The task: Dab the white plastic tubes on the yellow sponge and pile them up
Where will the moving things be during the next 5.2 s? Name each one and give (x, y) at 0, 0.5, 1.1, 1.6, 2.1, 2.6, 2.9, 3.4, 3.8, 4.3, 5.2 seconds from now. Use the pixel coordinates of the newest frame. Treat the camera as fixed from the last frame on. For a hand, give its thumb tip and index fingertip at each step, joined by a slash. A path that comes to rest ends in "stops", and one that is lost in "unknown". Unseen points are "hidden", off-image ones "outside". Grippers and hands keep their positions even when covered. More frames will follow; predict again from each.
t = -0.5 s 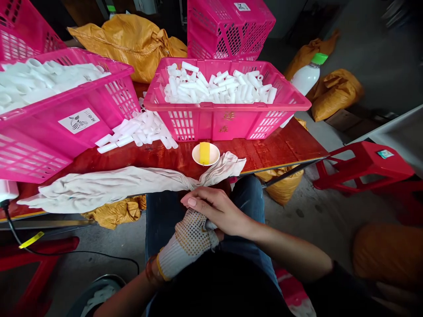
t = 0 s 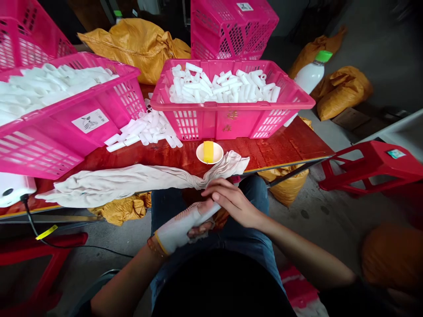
white plastic tube: (208, 214) (211, 200) hidden hidden hidden hidden hidden hidden hidden hidden hidden
white plastic tube: hidden hidden hidden hidden (246, 51) (213, 144) (212, 145) (211, 146) stops
right hand: (211, 197)/(198, 198) (218, 205)/(216, 196) (195, 82)/(197, 84) (199, 81)/(205, 86) (254, 64)/(249, 70) (219, 147)/(211, 141) (218, 149)/(210, 142) (216, 149)/(208, 141) (216, 150)/(209, 144) stops

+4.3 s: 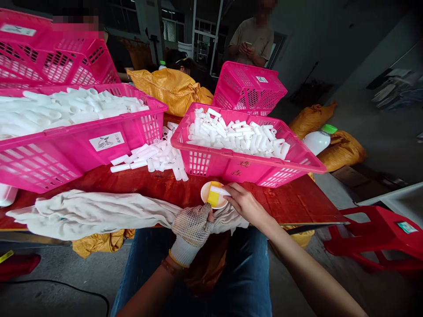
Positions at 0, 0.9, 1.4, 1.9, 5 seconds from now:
white plastic tube: (220, 191) (218, 192) (219, 192) (228, 199) (236, 215)
left hand: (209, 211)/(209, 210) (207, 211)/(207, 214) (210, 211)/(206, 215) (215, 230)/(220, 214) (114, 181)/(119, 175)
right hand: (225, 196)/(218, 188) (224, 197)/(216, 188) (226, 197)/(220, 189) (235, 210)/(228, 194) (238, 226)/(232, 211)

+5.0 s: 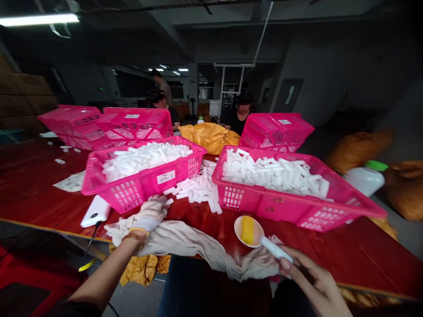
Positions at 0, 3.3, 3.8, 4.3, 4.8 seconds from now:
white plastic tube: (276, 250) (303, 197) (285, 210) (271, 220) (259, 228)
left hand: (169, 204)/(171, 200) (246, 251)/(243, 247) unknown
right hand: (280, 262)/(271, 245) (299, 175)/(294, 178) unknown

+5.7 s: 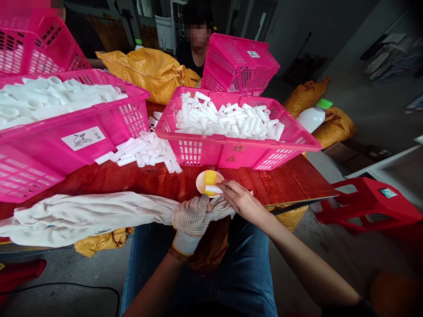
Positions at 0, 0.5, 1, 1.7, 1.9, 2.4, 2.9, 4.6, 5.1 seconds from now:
left hand: (204, 201)/(204, 201) (204, 201)/(205, 202) (205, 202)/(205, 206) (205, 204)/(206, 201) (206, 204)/(206, 202) (207, 206)/(207, 206) (122, 164)/(123, 160) unknown
right hand: (223, 195)/(211, 186) (220, 197)/(211, 189) (221, 198)/(214, 187) (221, 199)/(213, 190) (221, 198)/(214, 188) (221, 201)/(213, 193) (231, 196)/(221, 199) unknown

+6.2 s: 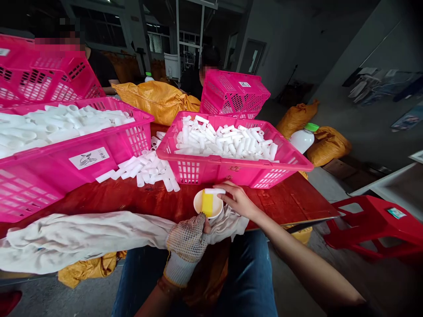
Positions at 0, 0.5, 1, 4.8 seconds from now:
white plastic tube: (215, 191) (212, 193) (213, 195) outside
right hand: (219, 194)/(213, 188) (218, 197)/(210, 191) (218, 198)/(212, 192) (183, 282)/(179, 285)

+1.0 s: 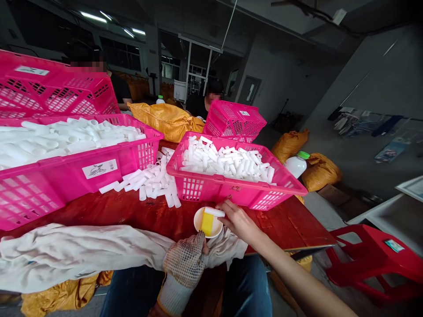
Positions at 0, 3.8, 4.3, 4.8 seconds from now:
white plastic tube: (215, 212) outside hidden hidden
left hand: (200, 239)/(203, 234) outside unknown
right hand: (220, 216)/(214, 209) (189, 299)/(181, 306) (261, 181)/(258, 183) (215, 167)/(218, 165)

